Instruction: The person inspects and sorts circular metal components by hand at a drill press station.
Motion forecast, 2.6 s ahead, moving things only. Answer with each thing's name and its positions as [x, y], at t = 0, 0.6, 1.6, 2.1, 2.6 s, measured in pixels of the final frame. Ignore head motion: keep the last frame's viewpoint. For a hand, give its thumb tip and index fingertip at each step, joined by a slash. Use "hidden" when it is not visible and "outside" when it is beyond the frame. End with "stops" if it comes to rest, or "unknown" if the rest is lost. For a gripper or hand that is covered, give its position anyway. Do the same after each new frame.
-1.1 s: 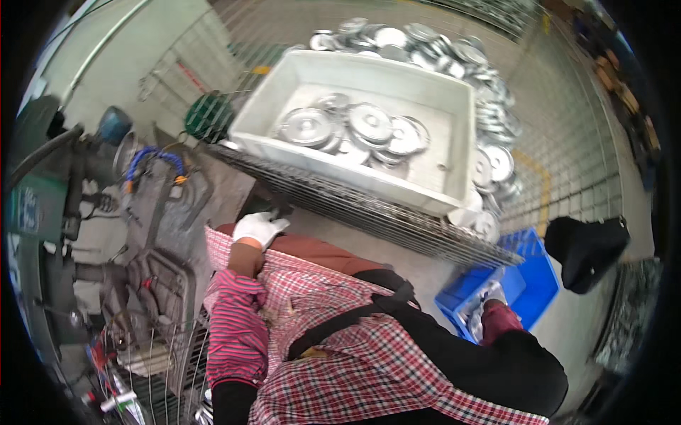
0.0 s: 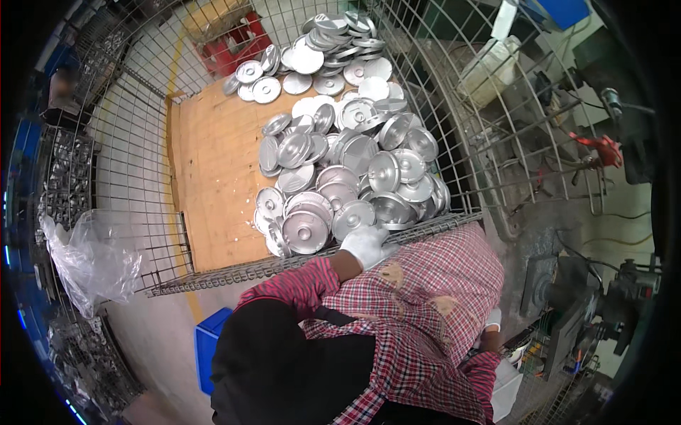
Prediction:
round silver metal disc: [305, 232] [305, 234] [518, 283] [532, 317] [558, 318]
left hand: [395, 249]/[381, 239] [298, 224]/[281, 221] [501, 250]/[499, 248] [524, 291]/[527, 292] [546, 297]/[550, 295]
right hand: [490, 303]/[491, 304] [489, 318]/[490, 321] [517, 301]/[517, 293] [511, 352]/[528, 350] [543, 352]/[539, 345]

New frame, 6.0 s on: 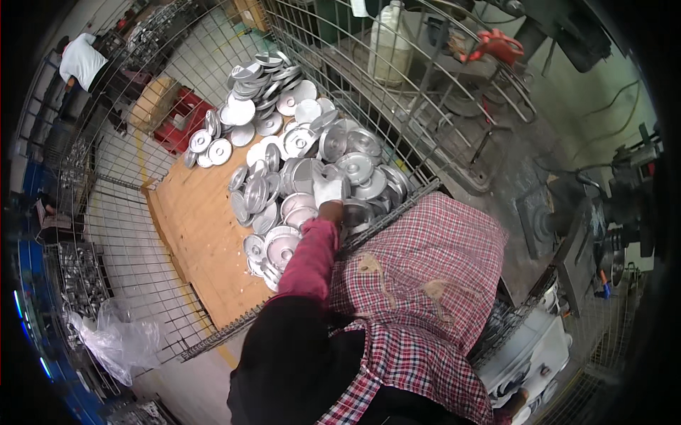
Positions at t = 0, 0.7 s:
round silver metal disc: [335, 183] [515, 228]
left hand: [355, 182]/[345, 179] [434, 213]/[451, 196]
right hand: [541, 367]/[546, 366] [502, 239]/[496, 230]

